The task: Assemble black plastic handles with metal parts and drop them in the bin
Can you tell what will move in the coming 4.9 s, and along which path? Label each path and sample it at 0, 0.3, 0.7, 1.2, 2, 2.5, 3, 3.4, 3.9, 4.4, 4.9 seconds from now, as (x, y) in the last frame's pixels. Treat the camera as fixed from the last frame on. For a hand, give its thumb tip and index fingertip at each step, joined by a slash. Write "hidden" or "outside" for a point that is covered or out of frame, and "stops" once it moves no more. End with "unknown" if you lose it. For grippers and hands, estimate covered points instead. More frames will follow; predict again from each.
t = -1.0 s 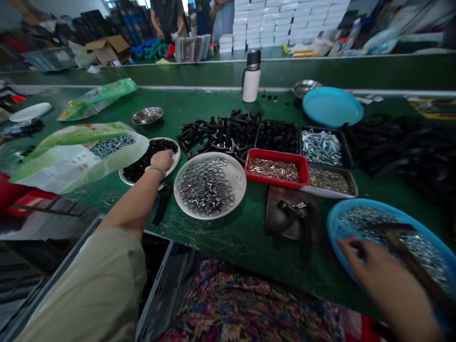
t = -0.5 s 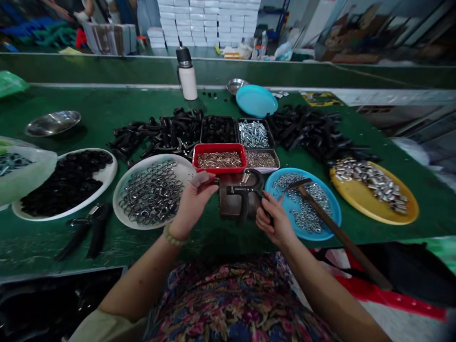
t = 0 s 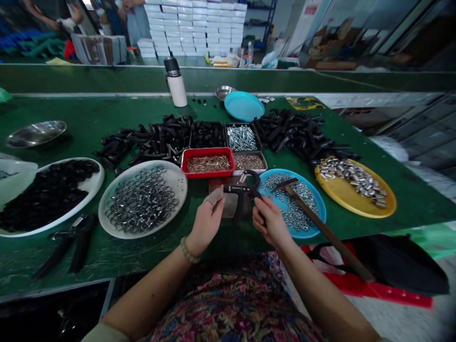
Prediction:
assembled black hand grip: (245, 196) (236, 201) (122, 205) (70, 237) stops
silver bolt: hidden hidden hidden hidden (232, 193) (247, 183) (231, 197) (218, 204) (212, 208) (217, 218) (316, 208)
black plastic knob: hidden hidden hidden hidden hidden (218, 139) (225, 189) (215, 204) (212, 215) (225, 230) (317, 219)
left hand: (226, 199)/(227, 187) (229, 215)/(232, 205) (120, 208)/(118, 200) (61, 243)/(56, 239) (214, 140)/(212, 137) (223, 145)/(223, 139) (227, 195)/(225, 186) (219, 210)/(215, 198) (203, 216)/(204, 204) (196, 204)/(194, 201) (288, 212)/(295, 208)
right hand: (256, 198)/(254, 203) (239, 214)/(235, 202) (242, 144)/(243, 149) (245, 140)/(251, 139) (234, 194)/(230, 191) (249, 187)/(247, 181) (232, 202)/(230, 200) (221, 211)/(219, 197) (216, 219)/(212, 213) (227, 232)/(217, 229) (323, 223)/(321, 213)

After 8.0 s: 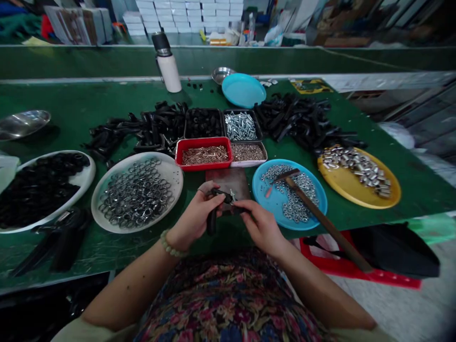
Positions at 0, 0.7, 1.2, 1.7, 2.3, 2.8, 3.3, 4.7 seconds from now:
wooden-handled hammer: (318, 215) (318, 215) (318, 215) (318, 215) (318, 215) (318, 215) (303, 196) (330, 203)
black plastic knob: (240, 208) (247, 225) (240, 218) hidden hidden hidden hidden hidden
black plastic handle with adjuster slot: (215, 206) (230, 213) (225, 210) (226, 191) (229, 191) (227, 192) (228, 192) (225, 179)
left hand: (227, 197)/(219, 188) (240, 221)/(235, 202) (238, 219)/(233, 199) (227, 202)/(234, 184) (229, 201)/(229, 182) (230, 201)/(227, 180) (229, 200)/(227, 179) (233, 175)/(221, 162)
right hand: (242, 214)/(233, 206) (249, 224)/(243, 213) (239, 221)/(235, 208) (214, 154)/(213, 155) (222, 160)/(218, 161) (233, 184)/(234, 185) (285, 185)/(292, 175) unknown

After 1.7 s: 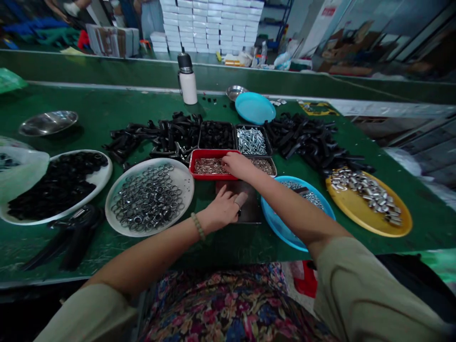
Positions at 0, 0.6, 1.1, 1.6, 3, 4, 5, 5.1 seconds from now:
wooden-handled hammer: (303, 193) (303, 193) (303, 193) (314, 217) (341, 226) stops
black plastic handle with adjuster slot: (236, 204) (239, 204) (237, 205) (237, 205) (236, 192) (229, 196) (246, 199) (246, 200)
shiny metal fitting: hidden hidden hidden hidden hidden (240, 194) (256, 199) (255, 202)
left hand: (236, 215)/(245, 197) (238, 214)/(240, 195) (239, 214)/(238, 193) (238, 213)/(237, 192) (247, 190)/(235, 175) (241, 200)/(231, 179) (258, 206)/(258, 193) (259, 206)/(260, 193)
right hand: (226, 166)/(225, 167) (235, 173)/(230, 173) (243, 197)/(244, 198) (294, 203)/(301, 194) unknown

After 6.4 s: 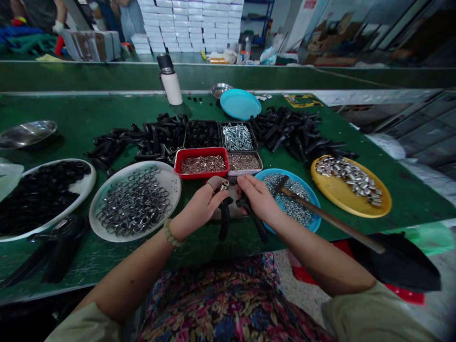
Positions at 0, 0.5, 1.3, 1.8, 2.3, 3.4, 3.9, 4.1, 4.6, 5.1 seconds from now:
wooden-handled hammer: (321, 213) (321, 213) (321, 213) (321, 213) (321, 213) (321, 213) (273, 208) (269, 207) (256, 206) (311, 207)
black plastic handle with adjuster slot: (224, 214) (218, 218) (213, 195) (214, 206) (214, 206) (223, 206) (224, 207) (224, 206) (223, 203) (230, 203)
shiny metal fitting: (224, 185) (226, 189) (225, 195) (228, 197) (228, 197) (234, 199) (235, 199) (234, 199) (234, 197) (237, 195)
curved black plastic handle: (254, 217) (255, 215) (206, 194) (212, 192) (212, 192) (227, 191) (225, 190) (224, 190) (222, 192) (228, 190)
left hand: (227, 190)/(230, 189) (228, 196)/(227, 195) (213, 200)/(217, 189) (205, 164)/(210, 158) (211, 163)/(214, 159) (222, 193)/(225, 189) (220, 208)/(226, 195) (219, 207)/(227, 195) (219, 206)/(221, 186) (223, 203)/(231, 195)
right hand: (237, 176)/(240, 192) (236, 182)/(240, 196) (216, 164)/(219, 169) (220, 158)/(218, 160) (235, 190)/(238, 194) (289, 199)/(295, 194) (259, 201)/(253, 192) (256, 201)/(252, 195) (243, 198)/(237, 189) (292, 196)/(294, 186)

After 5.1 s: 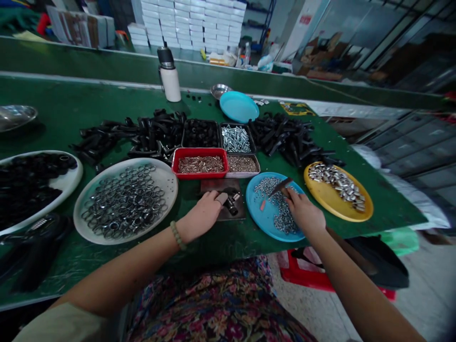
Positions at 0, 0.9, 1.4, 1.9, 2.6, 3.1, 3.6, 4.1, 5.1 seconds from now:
wooden-handled hammer: (306, 211) (306, 213) (306, 215) (306, 215) (306, 215) (306, 215) (306, 215) (278, 208) (262, 214)
black plastic handle with adjuster slot: (229, 204) (229, 210) (229, 210) (226, 212) (226, 213) (226, 212) stops
shiny metal fitting: (236, 197) (222, 190) (222, 190) (222, 191) (223, 192) (222, 191) (223, 192) (223, 191) hidden
curved black plastic handle: (227, 192) (214, 206) (214, 206) (213, 205) hidden hidden (231, 195) (231, 193) (211, 205)
left hand: (223, 204)/(230, 197) (241, 159)/(240, 163) (223, 171)/(225, 173) (217, 193)/(219, 194) (221, 197)/(218, 198) (219, 203)/(219, 202) (221, 207)/(222, 201) (220, 207)/(221, 202) (234, 159)/(235, 163)
right hand: (289, 199)/(290, 190) (250, 161)/(246, 161) (225, 184)/(224, 184) (228, 187)/(224, 188) (229, 185)/(228, 187) (230, 193)/(228, 191) (249, 185)/(246, 177) (268, 202)/(265, 190) (251, 205)/(245, 188)

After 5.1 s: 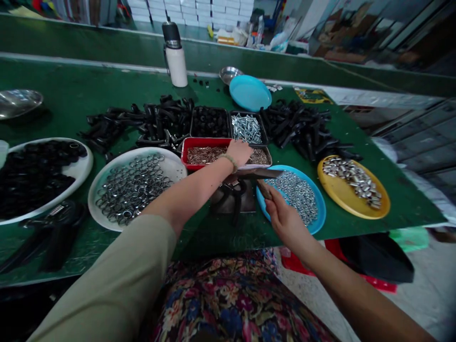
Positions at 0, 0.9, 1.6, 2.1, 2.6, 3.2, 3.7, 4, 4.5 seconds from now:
wooden-handled hammer: (278, 209) (290, 212) (276, 215) (270, 204) (312, 220) stops
black plastic handle with adjuster slot: (237, 202) (241, 204) (238, 204) (236, 204) (236, 204) (236, 202) (242, 200) (238, 204) (227, 207)
shiny metal fitting: hidden (239, 184) (233, 185) (232, 183) (232, 183) (239, 178) (246, 176) (235, 191) (237, 188)
curved black plastic handle: (222, 198) (246, 186) (225, 198) (223, 195) (223, 195) (256, 204) (262, 202) (249, 204) (252, 197)
small black plastic cap: hidden hidden hidden hidden hidden (212, 183) (226, 186) hidden hidden
left hand: (245, 151)/(246, 155) (238, 189)/(236, 189) (227, 206)/(229, 189) (200, 208)/(208, 195) (79, 171)/(70, 175) (210, 188)/(208, 177) (225, 197)/(226, 185) (232, 220)/(238, 211) (229, 213)/(231, 198)
right hand: (264, 199)/(258, 182) (280, 200)/(275, 187) (265, 207)/(261, 187) (266, 203)/(261, 189) (246, 206)/(252, 210) (257, 207)/(253, 206) (262, 204)/(254, 203) (254, 216)/(252, 200) (234, 200)/(239, 197)

